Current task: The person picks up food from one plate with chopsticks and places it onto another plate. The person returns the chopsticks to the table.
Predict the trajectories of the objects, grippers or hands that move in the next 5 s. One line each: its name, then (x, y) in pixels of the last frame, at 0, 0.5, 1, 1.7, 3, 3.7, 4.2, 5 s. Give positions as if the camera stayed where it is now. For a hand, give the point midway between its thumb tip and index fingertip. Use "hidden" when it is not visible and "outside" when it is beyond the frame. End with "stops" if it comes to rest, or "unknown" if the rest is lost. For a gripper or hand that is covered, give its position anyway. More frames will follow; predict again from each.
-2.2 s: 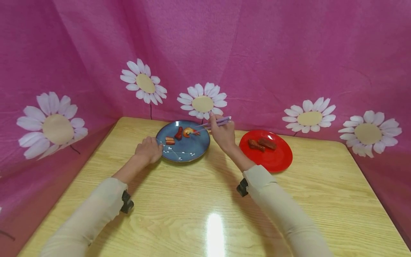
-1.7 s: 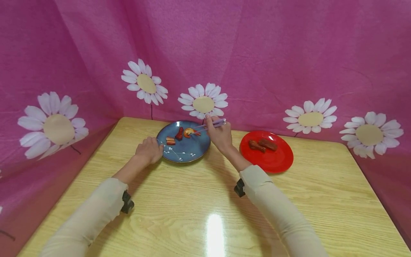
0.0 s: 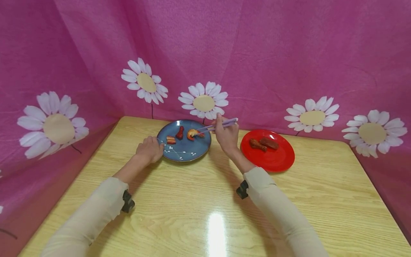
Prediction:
pair of purple chopsticks: (218, 126) (224, 123) (240, 125) (265, 129) (297, 149) (300, 153) (294, 148) (256, 137)
orange shrimp: (194, 133) (197, 129) (208, 127) (229, 129) (256, 147) (259, 152) stops
right hand: (218, 120) (226, 116) (242, 117) (267, 121) (297, 138) (299, 142) (291, 139) (253, 131)

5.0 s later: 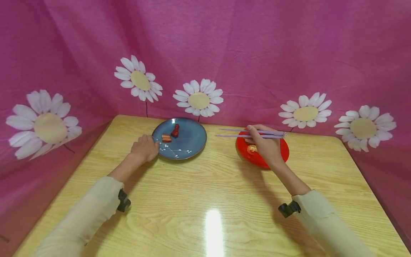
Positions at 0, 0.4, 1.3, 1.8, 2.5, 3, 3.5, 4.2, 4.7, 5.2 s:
pair of purple chopsticks: (251, 133) (235, 130) (211, 123) (207, 122) (201, 123) (198, 124) (194, 124) (197, 123) (204, 124) (208, 123)
right hand: (248, 128) (232, 123) (213, 116) (210, 115) (205, 116) (204, 118) (197, 118) (201, 116) (209, 116) (213, 115)

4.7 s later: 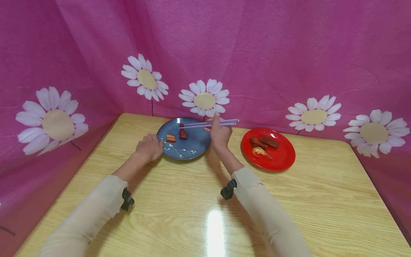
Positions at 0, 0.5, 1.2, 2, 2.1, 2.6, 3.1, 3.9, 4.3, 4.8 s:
pair of purple chopsticks: (209, 124) (213, 123) (229, 122) (256, 126) (260, 126) (281, 129) (304, 135) (323, 149) (323, 151) (316, 150)
dark red chicken drumstick: (183, 132) (183, 131) (195, 127) (218, 127) (220, 127) (238, 127) (257, 133) (275, 145) (275, 148) (275, 150)
right hand: (215, 117) (219, 115) (235, 114) (262, 117) (267, 117) (295, 117) (313, 125) (328, 139) (327, 140) (318, 139)

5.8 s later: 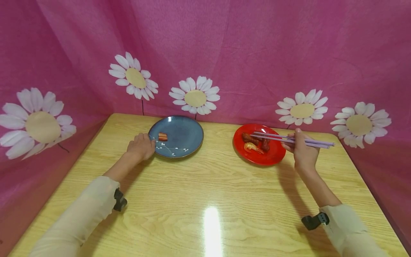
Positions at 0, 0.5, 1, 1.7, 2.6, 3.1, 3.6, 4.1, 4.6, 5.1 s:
pair of purple chopsticks: (292, 140) (276, 134) (246, 130) (214, 128) (196, 127) (191, 127) (188, 127) (184, 127) (187, 129) (192, 129)
right hand: (292, 130) (275, 125) (245, 122) (216, 120) (200, 120) (195, 120) (192, 120) (187, 120) (190, 122) (195, 122)

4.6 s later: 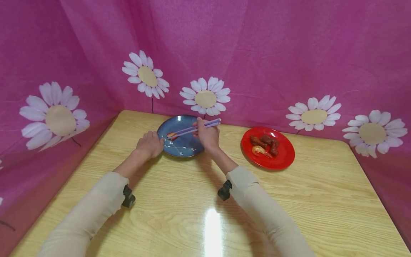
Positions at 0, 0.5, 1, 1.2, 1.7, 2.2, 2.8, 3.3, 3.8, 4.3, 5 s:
pair of purple chopsticks: (196, 128) (201, 129) (210, 127) (209, 128) (205, 126) (200, 123) (201, 121) (204, 121) (207, 120) (209, 123) (212, 125)
striped pork belly piece: (173, 136) (176, 138) (181, 135) (180, 134) (180, 134) (180, 134) (180, 135) (184, 136) (185, 137) (189, 140) (192, 139)
right hand: (199, 122) (204, 122) (214, 120) (214, 120) (206, 118) (203, 115) (202, 115) (206, 113) (209, 112) (211, 113) (215, 116)

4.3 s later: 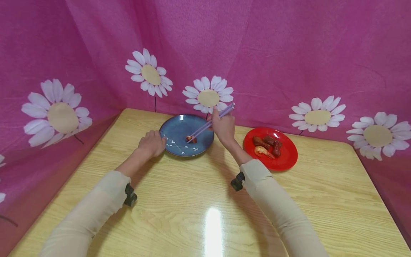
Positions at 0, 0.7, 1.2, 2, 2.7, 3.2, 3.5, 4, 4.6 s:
pair of purple chopsticks: (211, 122) (214, 125) (218, 125) (234, 121) (263, 121) (281, 125) (287, 130) (300, 136) (316, 139)
striped pork belly piece: (191, 139) (194, 138) (196, 138) (207, 130) (230, 128) (244, 130) (251, 134) (265, 138) (276, 140)
right hand: (214, 113) (218, 116) (223, 116) (239, 111) (266, 112) (286, 114) (296, 117) (309, 124) (324, 126)

